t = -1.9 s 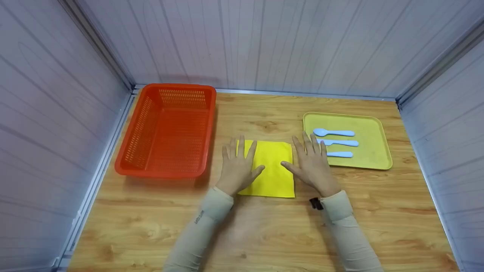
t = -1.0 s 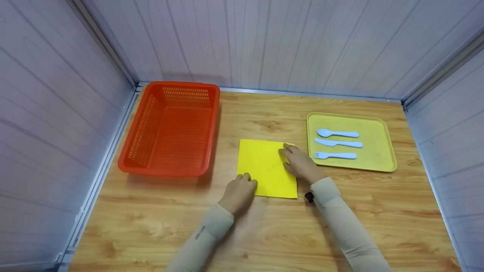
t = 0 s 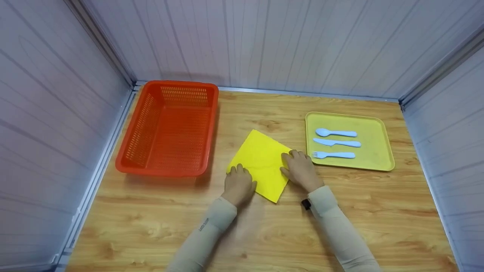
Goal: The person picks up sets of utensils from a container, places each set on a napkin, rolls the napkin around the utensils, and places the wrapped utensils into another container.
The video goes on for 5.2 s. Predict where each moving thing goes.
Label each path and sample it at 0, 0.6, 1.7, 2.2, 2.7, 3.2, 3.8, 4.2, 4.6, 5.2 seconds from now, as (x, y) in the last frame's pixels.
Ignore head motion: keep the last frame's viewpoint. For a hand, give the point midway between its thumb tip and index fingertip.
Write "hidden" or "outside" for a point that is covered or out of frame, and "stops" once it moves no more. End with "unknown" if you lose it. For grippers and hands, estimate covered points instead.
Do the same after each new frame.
white plastic fork: (334, 155) (334, 155) (334, 155) (334, 155) (334, 155) (334, 155) (328, 154) (328, 147) (309, 138) (275, 140)
left hand: (247, 177) (245, 168) (247, 168) (254, 167) (274, 167) (303, 168) (309, 165) (303, 163) (267, 160) (250, 164)
right hand: (279, 160) (281, 165) (282, 166) (283, 162) (303, 158) (328, 150) (328, 152) (327, 147) (309, 141) (273, 139)

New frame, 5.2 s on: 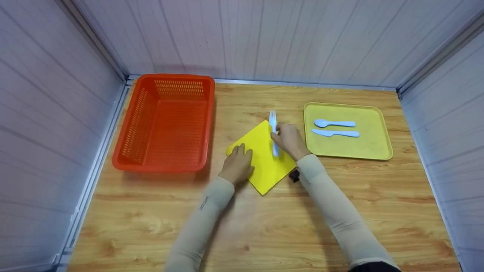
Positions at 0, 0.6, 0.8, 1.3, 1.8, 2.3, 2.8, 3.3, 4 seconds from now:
white plastic fork: (274, 132) (260, 137) stops
left hand: (249, 157) (249, 158) (250, 158) (250, 158) (249, 158) (251, 155) (280, 154) (309, 157) (310, 158)
right hand: (272, 131) (259, 138) (257, 138) (257, 138) (256, 138) (261, 135) (296, 128) (331, 131) (333, 131)

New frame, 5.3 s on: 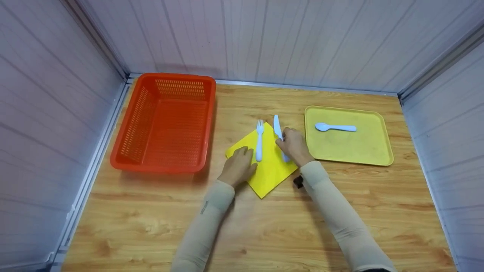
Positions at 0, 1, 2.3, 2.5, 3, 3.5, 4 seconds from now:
white plastic knife: (281, 138) (266, 139) stops
left hand: (251, 155) (249, 159) (265, 153) (277, 153) (307, 157) (308, 161) (307, 162)
right hand: (278, 138) (267, 141) (284, 133) (298, 129) (329, 126) (332, 126) (326, 123)

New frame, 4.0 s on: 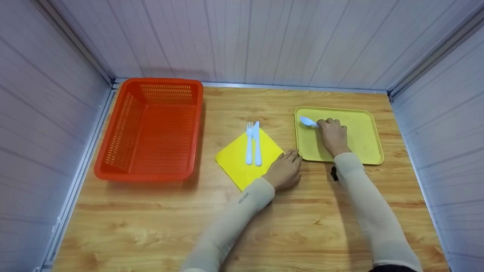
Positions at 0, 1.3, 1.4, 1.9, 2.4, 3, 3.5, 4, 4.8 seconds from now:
white plastic spoon: (316, 125) (261, 141) (260, 141) (258, 142) (257, 144) (258, 140) stops
left hand: (298, 164) (238, 164) (238, 164) unknown
right hand: (316, 124) (262, 142) (262, 142) (260, 142) (260, 143) (268, 152) (267, 175) (267, 172) (268, 164)

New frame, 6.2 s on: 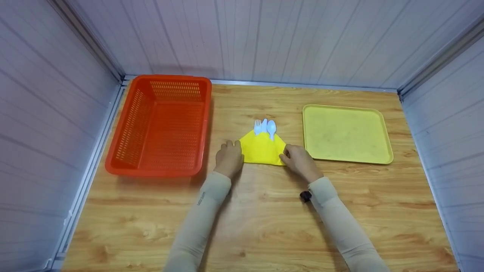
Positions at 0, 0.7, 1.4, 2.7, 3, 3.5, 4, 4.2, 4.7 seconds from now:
left hand: (236, 149) (266, 159) (268, 160) (268, 161) (267, 161) (268, 160) (267, 161) (267, 161) (265, 164)
right hand: (281, 155) (276, 152) (275, 152) (281, 154) (280, 154) (273, 151) (270, 151) stops

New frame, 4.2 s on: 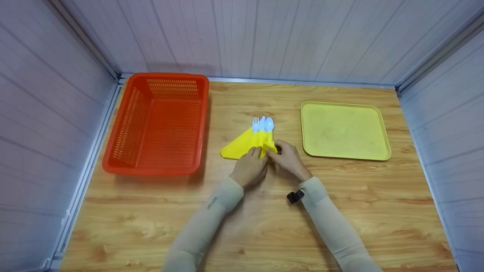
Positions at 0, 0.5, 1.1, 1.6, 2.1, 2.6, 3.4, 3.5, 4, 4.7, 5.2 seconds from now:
left hand: (265, 158) (263, 161) (255, 162) (250, 163) (234, 156) (230, 150) (228, 148) (230, 147) (242, 146) (257, 149) (263, 151)
right hand: (267, 148) (266, 146) (261, 151) (259, 150) (252, 150) (247, 151) (247, 151) (247, 151) (248, 148) (254, 144) (262, 144)

